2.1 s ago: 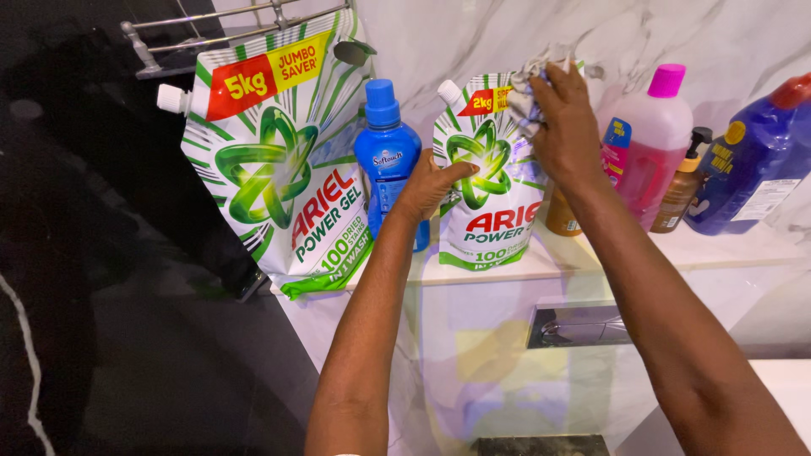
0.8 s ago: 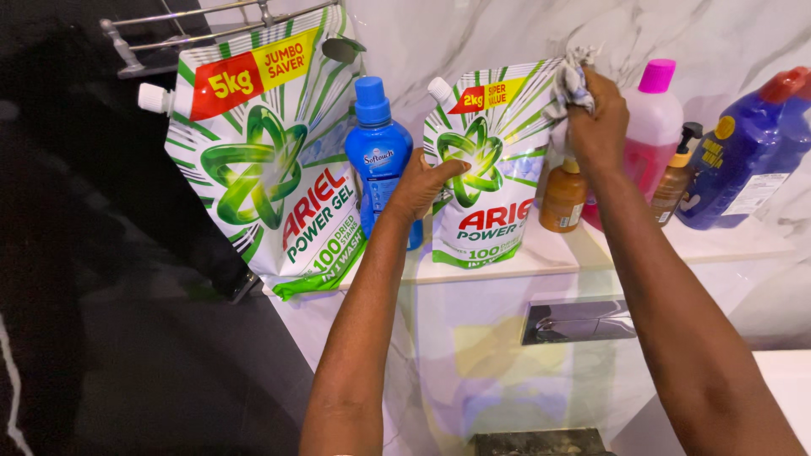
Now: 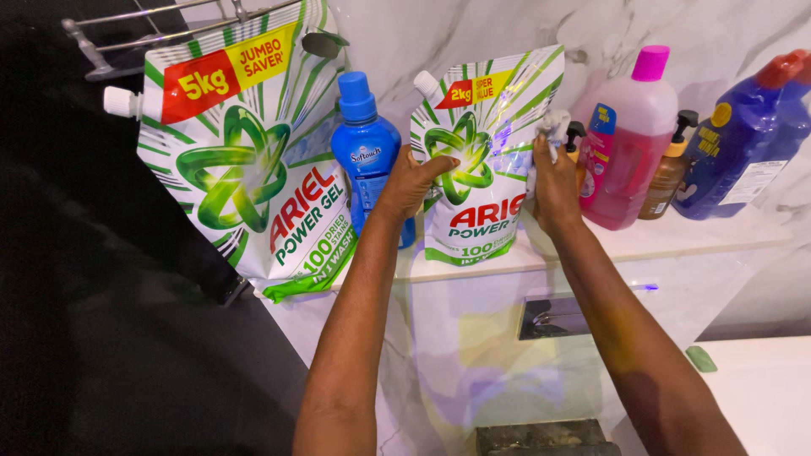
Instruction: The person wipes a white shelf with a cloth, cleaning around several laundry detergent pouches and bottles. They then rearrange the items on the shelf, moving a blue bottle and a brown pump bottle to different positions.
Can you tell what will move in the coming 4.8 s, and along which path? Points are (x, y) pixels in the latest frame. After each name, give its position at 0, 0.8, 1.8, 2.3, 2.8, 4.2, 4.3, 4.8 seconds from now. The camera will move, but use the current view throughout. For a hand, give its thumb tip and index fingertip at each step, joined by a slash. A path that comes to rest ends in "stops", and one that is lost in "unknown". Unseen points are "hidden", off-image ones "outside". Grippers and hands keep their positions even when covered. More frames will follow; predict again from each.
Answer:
white patterned cloth: (553, 129) (542, 164) (507, 135) (499, 197) (490, 194) (505, 196) (506, 211) (511, 245)
left hand: (454, 163)/(460, 147) (457, 157)/(423, 117) (495, 195)/(505, 153) (493, 240)/(492, 234) (480, 222)/(482, 204) (489, 237)/(496, 217) (486, 246)/(495, 227) (492, 271)/(496, 255)
right hand: (540, 138)/(530, 131) (535, 178)/(554, 149) (517, 202)/(507, 170) (517, 239)/(508, 221) (495, 229)/(488, 192) (522, 227)/(516, 210) (517, 235)/(514, 222) (524, 259)/(517, 249)

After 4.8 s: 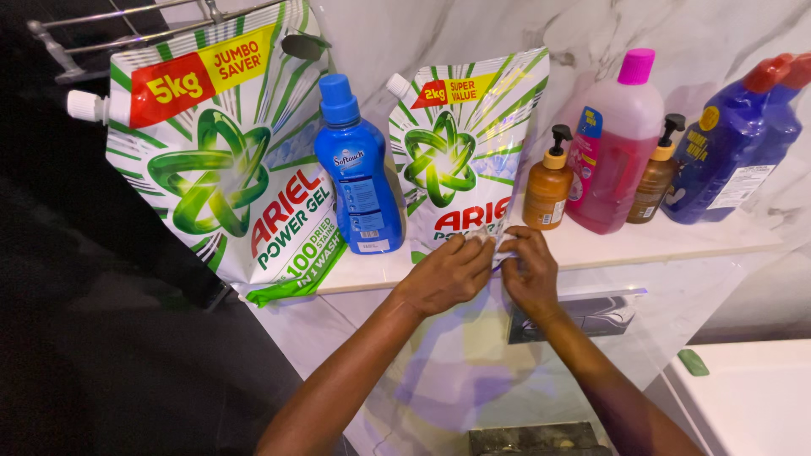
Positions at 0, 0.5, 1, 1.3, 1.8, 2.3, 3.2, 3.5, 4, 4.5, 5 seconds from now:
white patterned cloth: (498, 244) (527, 128) (525, 160) (522, 190) (517, 230) (481, 228) (445, 186) (448, 220) (457, 252) (509, 185) (499, 226)
left hand: (478, 271)/(482, 254) (524, 182)/(527, 163) (516, 211)/(520, 198) (512, 236)/(511, 235) (490, 241)/(487, 238) (458, 245)/(464, 229) (424, 217)/(432, 190) (423, 244)/(439, 217) (441, 275)/(449, 253) (484, 209)/(492, 186) (474, 251)/(485, 225)
right hand: (512, 258)/(504, 248) (520, 184)/(533, 157) (517, 214)/(518, 188) (509, 241)/(514, 213) (508, 243)/(509, 221) (494, 246)/(488, 218) (475, 212)/(450, 176) (485, 239)/(453, 202) (493, 271)/(465, 243) (525, 200)/(520, 184) (511, 239)/(508, 225)

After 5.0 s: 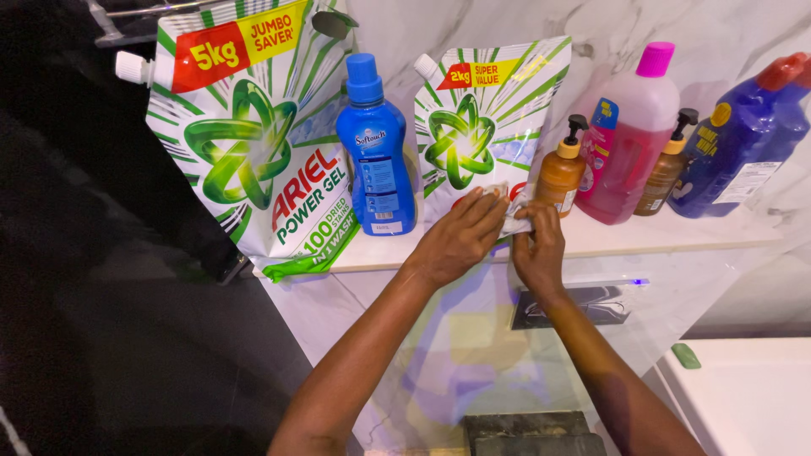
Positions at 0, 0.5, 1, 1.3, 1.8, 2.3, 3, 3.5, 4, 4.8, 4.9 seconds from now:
white patterned cloth: (513, 215) (495, 236) (486, 221) (478, 244) (539, 203) (534, 215) (508, 248) (562, 226) (574, 236) stops
left hand: (488, 238)/(500, 213) (474, 255)/(478, 241) (458, 247)/(472, 219) (457, 265)/(468, 241) (512, 226)/(521, 203) (513, 230)/(521, 208) (487, 266)/(492, 249) (538, 252)/(546, 237) (569, 248)/(564, 224) (470, 227)/(463, 200) (441, 219)/(426, 192)
right hand: (522, 230)/(521, 215) (503, 249)/(494, 232) (499, 246)/(486, 221) (497, 261)/(482, 240) (547, 216)/(541, 200) (537, 224)/(530, 208) (517, 256)/(507, 243) (578, 245)/(567, 225) (586, 245)/(583, 221) (494, 238)/(492, 223) (462, 244)/(459, 228)

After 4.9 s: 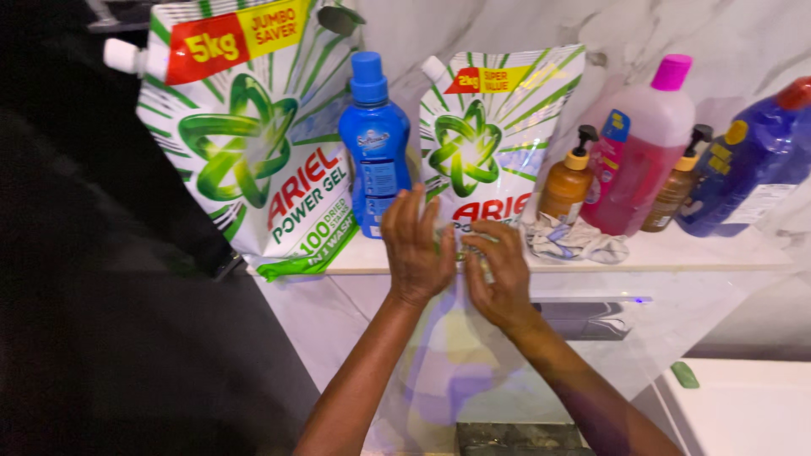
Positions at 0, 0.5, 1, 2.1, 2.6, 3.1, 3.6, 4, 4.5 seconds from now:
blue Softouch bottle: (376, 148) (376, 147) (378, 148) (381, 173) (438, 169) (553, 167) (583, 171) (588, 170) (592, 159)
left hand: (449, 226)/(435, 198) (379, 187)/(340, 156) (395, 188)/(364, 156) (403, 219)/(349, 183) (458, 230)/(399, 182) (564, 233)/(507, 178) (589, 231)/(536, 179) (601, 225)/(542, 167) (601, 212)/(547, 160)
right hand: (470, 252)/(468, 236) (386, 223)/(412, 179) (380, 225)/(420, 175) (392, 241)/(419, 186) (436, 251)/(481, 188) (528, 250)/(595, 191) (555, 247)/(608, 190) (564, 243)/(619, 191) (576, 227)/(622, 175)

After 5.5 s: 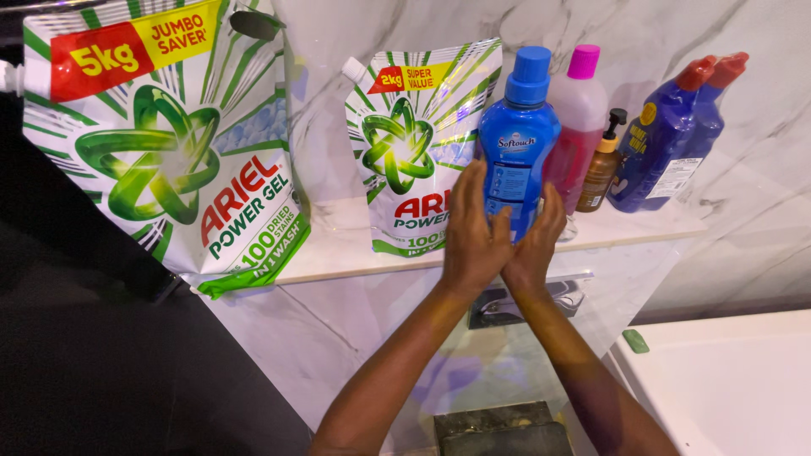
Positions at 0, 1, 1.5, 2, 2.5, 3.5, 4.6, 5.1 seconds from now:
small 2kg Ariel detergent pouch: (418, 152) (419, 150) (414, 149) (362, 156) (314, 153) (306, 152) (311, 157) (311, 157)
left hand: (505, 210)/(475, 162) (416, 205)/(379, 155) (415, 206)/(387, 166) (368, 210)/(339, 177) (326, 203)/(291, 175) (321, 201)/(276, 174) (485, 201)/(404, 144) (537, 200)/(467, 138)
right hand: (496, 218)/(550, 188) (415, 247)/(469, 198) (415, 246)/(460, 198) (378, 249)/(418, 198) (340, 243)/(376, 190) (334, 242)/(361, 184) (508, 201)/(568, 167) (512, 216)/(557, 175)

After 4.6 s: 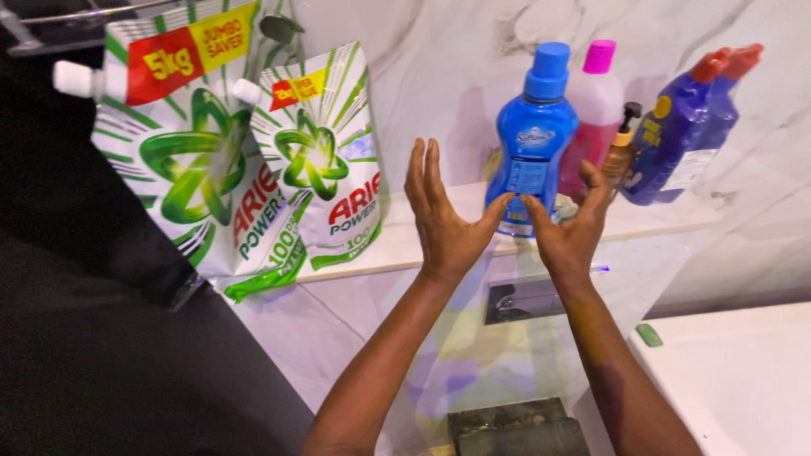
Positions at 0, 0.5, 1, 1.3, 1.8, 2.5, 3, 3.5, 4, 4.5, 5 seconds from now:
blue Softouch bottle: (533, 144) (539, 142) (541, 143) (539, 143) (515, 146) (450, 141) (426, 140) (423, 136) stops
left hand: (508, 198)/(430, 144) (556, 197)/(485, 137) (563, 192)/(498, 139) (561, 193)/(514, 150) (538, 192)/(485, 150) (476, 184)/(419, 148) (452, 182)/(396, 149) (445, 188)/(387, 154) (423, 209)/(381, 183) (422, 217)/(388, 190) (423, 225)/(394, 199)
right hand: (526, 198)/(586, 164) (528, 213)/(572, 173) (523, 220)/(560, 174) (528, 223)/(561, 176) (506, 217)/(532, 175) (448, 214)/(467, 166) (429, 216)/(445, 163) (424, 207)/(437, 160) (422, 212)/(433, 173) stops

